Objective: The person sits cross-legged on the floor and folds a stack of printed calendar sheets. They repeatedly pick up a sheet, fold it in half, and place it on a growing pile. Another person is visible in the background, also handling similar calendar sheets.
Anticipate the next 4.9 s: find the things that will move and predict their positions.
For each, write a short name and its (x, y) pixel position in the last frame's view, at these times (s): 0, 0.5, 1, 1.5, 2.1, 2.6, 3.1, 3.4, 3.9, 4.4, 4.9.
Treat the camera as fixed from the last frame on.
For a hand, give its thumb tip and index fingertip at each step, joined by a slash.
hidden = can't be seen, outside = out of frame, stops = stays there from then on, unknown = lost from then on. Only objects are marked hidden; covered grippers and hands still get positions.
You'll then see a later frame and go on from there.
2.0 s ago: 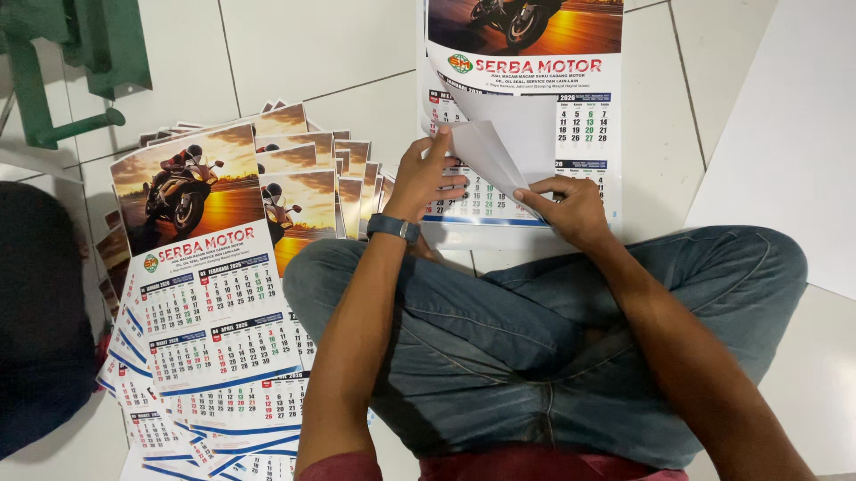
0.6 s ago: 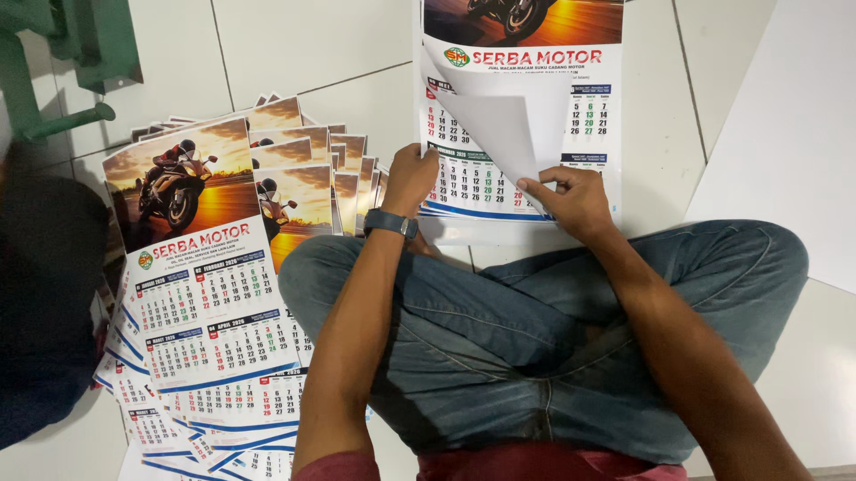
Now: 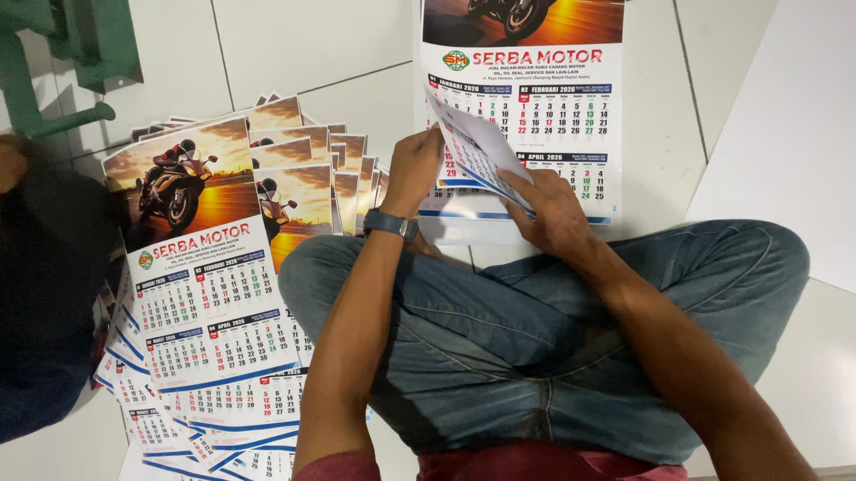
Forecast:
motorcycle calendar sheet set: (519, 91) (611, 78) (703, 80) (663, 90) (507, 92) (252, 119) (256, 279) stops
motorcycle calendar sheet set: hidden (499, 90) (499, 90) (499, 90) (499, 90) (499, 90) (495, 101) (501, 102) (532, 99) (551, 83) (535, 92)
left hand: (435, 131)/(448, 150) (470, 191)/(457, 161) (472, 200)/(456, 164) (465, 151)/(463, 168) (424, 167)/(419, 138) (184, 198)/(170, 190) (185, 332)/(189, 323) (232, 284)/(196, 245) (449, 172)/(408, 121) (454, 172)/(413, 128) (442, 148)/(415, 125)
right hand: (505, 199)/(498, 174) (625, 119)/(701, 85) (765, 107)/(780, 89) (688, 138)/(700, 129) (501, 232)/(491, 197) (506, 229)/(510, 180) (520, 196)/(515, 192) (534, 180)/(531, 175) (564, 154)/(571, 151) (560, 152)/(563, 150) (517, 190)/(517, 175)

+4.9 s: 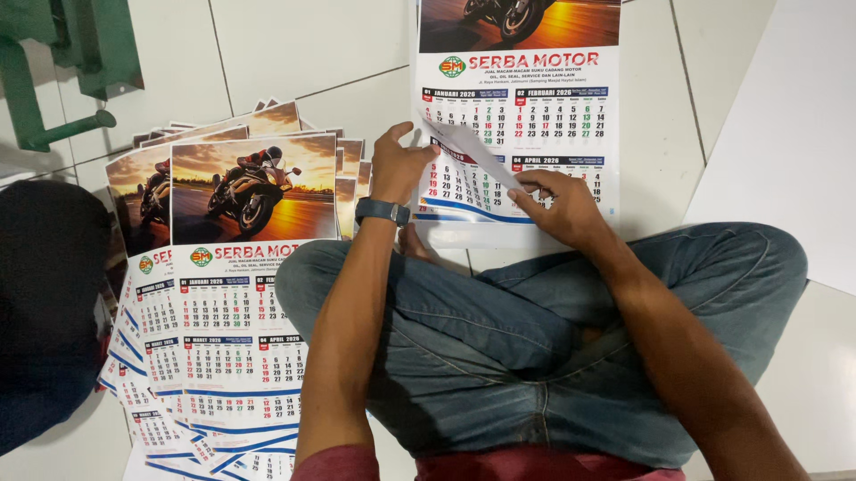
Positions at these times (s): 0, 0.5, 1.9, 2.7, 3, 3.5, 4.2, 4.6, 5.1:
motorcycle calendar sheet set: (518, 91) (518, 89) (518, 88) (632, 71) (696, 61) (769, 65) (514, 107) (428, 75) (194, 195)
left hand: (438, 148)/(411, 125) (406, 120)/(416, 122) (440, 116)/(441, 118) (460, 163)/(451, 143) (458, 158)/(453, 145) (455, 152)/(450, 141) (443, 161)/(433, 148) (336, 125)/(343, 90) (145, 288)/(138, 264)
right hand: (511, 189)/(512, 174) (524, 177)/(517, 172) (499, 215)/(499, 175) (656, 109)/(643, 126) (740, 110)/(722, 106) (773, 134)/(759, 135) (526, 214)/(504, 192) (502, 220)/(510, 170) (502, 231)/(503, 181)

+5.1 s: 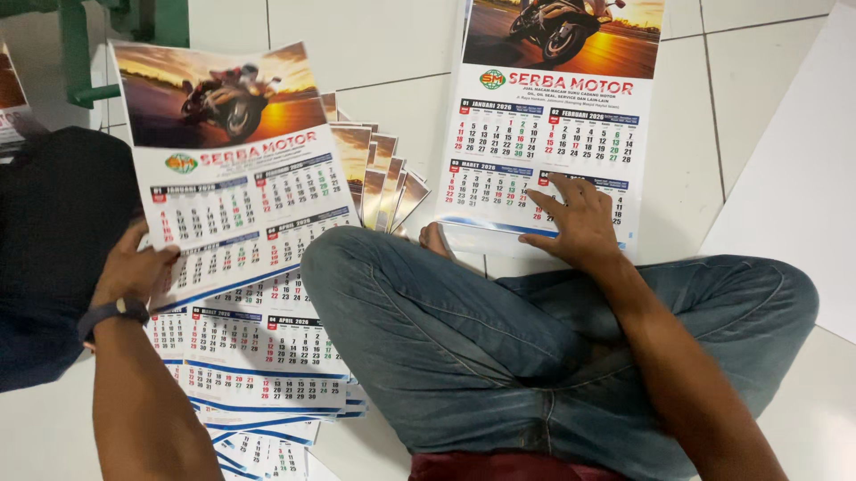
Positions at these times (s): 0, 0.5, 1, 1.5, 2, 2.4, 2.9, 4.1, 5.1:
motorcycle calendar sheet set: (234, 167) (263, 277) (263, 289) stops
left hand: (171, 252)/(167, 228) (184, 334)/(171, 310) (243, 246)/(212, 232) (477, 174)/(443, 143) (459, 160)/(445, 132) (463, 136)/(457, 136) (460, 157)/(463, 155) (473, 148)/(445, 133) (464, 108)/(486, 134)
right hand: (525, 240)/(533, 192) (532, 230)/(529, 198) (552, 201)/(547, 196) (594, 173)/(596, 173) (589, 166)/(582, 169) (558, 203)/(555, 195) (592, 174)/(596, 174) (581, 179)/(573, 172) (550, 202)/(543, 186)

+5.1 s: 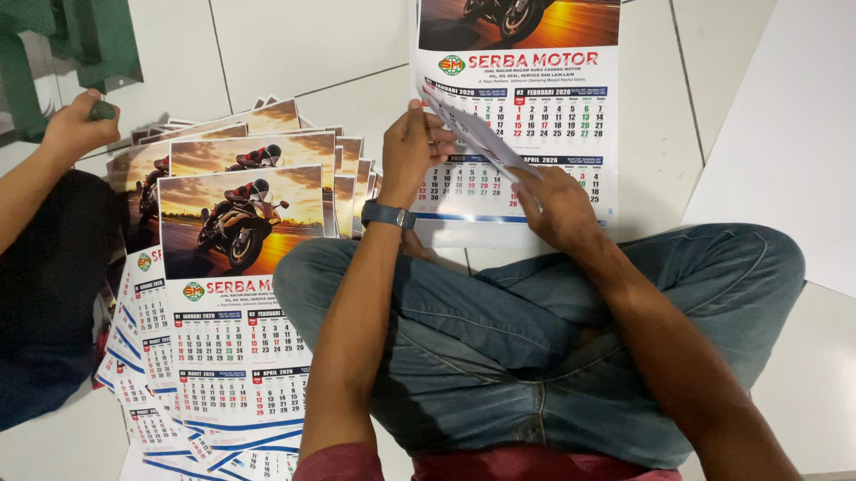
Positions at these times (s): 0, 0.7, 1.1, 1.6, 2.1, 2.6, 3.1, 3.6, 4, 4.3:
motorcycle calendar sheet set: (516, 91) (627, 82) (701, 78) (561, 53) (517, 100) (251, 153) (256, 259) (249, 262) stops
motorcycle calendar sheet set: hidden (495, 96) (495, 96) (495, 96) (495, 96) (495, 96) (512, 108) (518, 108) (528, 93) (522, 90)
left hand: (415, 103)/(443, 126) (457, 181)/(443, 139) (458, 181)/(442, 139) (413, 100)/(435, 113) (423, 143)/(421, 126) (167, 212)/(158, 204) (195, 312)/(162, 302) (401, 128)/(392, 131) (438, 170)/(397, 138) (440, 156)/(410, 130)
right hand: (519, 189)/(510, 173) (648, 122)/(703, 101) (771, 114)/(782, 88) (577, 165)/(561, 148) (497, 238)/(488, 201) (512, 235)/(510, 193) (522, 209)/(513, 197) (547, 182)/(544, 178) (524, 190)/(532, 186) (517, 203)/(510, 194)

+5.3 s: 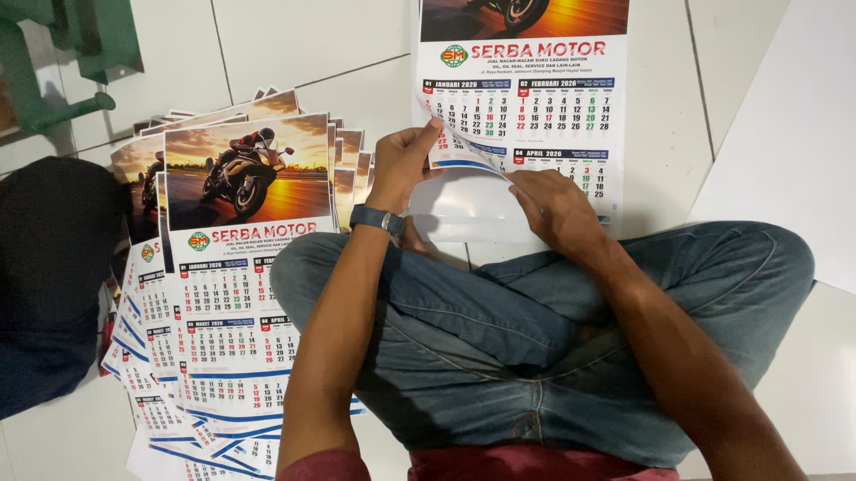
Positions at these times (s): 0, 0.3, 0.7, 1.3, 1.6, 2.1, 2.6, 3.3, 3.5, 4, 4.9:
motorcycle calendar sheet set: (520, 86) (520, 86) (519, 88) (519, 91) (545, 92) (517, 96) (565, 78) (517, 86) stops
left hand: (439, 121)/(439, 137) (434, 99)/(447, 121) (439, 102)/(446, 117) (437, 147)/(429, 137) (443, 150)/(437, 142) (434, 110)/(440, 124) (447, 135)/(415, 119) (435, 107)/(432, 93) (421, 135)/(397, 116) (439, 167)/(418, 131) (431, 107)/(450, 132)
right hand: (506, 192)/(499, 180) (521, 178)/(517, 175) (517, 185)/(515, 181) (537, 165)/(544, 171) (589, 132)/(624, 97) (499, 206)/(500, 165) (591, 134)/(578, 143) (537, 177)/(524, 147) (558, 149)/(548, 165) (538, 155)/(539, 171) (505, 211)/(509, 167)

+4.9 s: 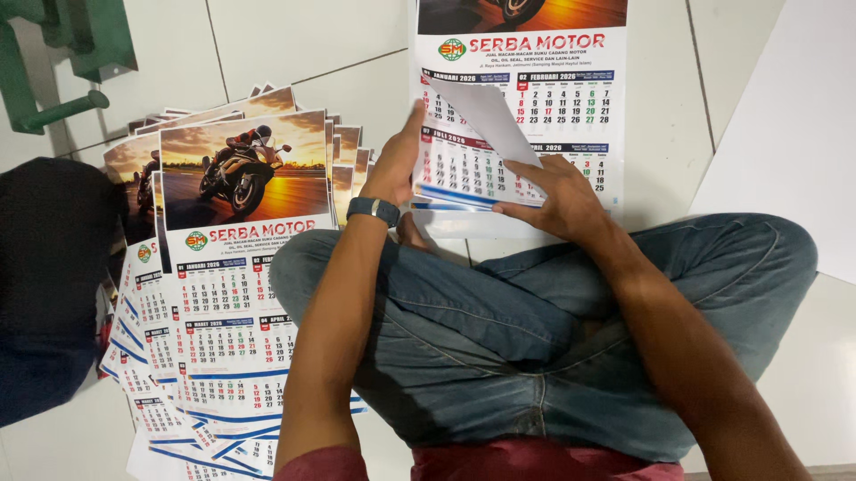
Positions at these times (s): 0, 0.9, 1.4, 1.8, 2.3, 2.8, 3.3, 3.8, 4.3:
motorcycle calendar sheet set: (519, 83) (580, 71) (679, 73) (743, 67) (546, 83) (551, 83) (551, 77) (551, 81) (555, 72)
left hand: (428, 103)/(447, 128) (451, 138)/(456, 138) (453, 140)/(456, 140) (454, 136)/(458, 137) (446, 135)/(449, 127) (469, 119)/(452, 116) (435, 121)/(446, 126) (469, 129)/(452, 127) (445, 144)/(441, 135)
right hand: (504, 208)/(507, 163) (612, 113)/(604, 105) (711, 88)/(712, 61) (806, 109)/(832, 92) (501, 222)/(495, 182) (505, 207)/(509, 154) (525, 171)/(516, 166) (494, 206)/(507, 158) (560, 149)/(563, 142)

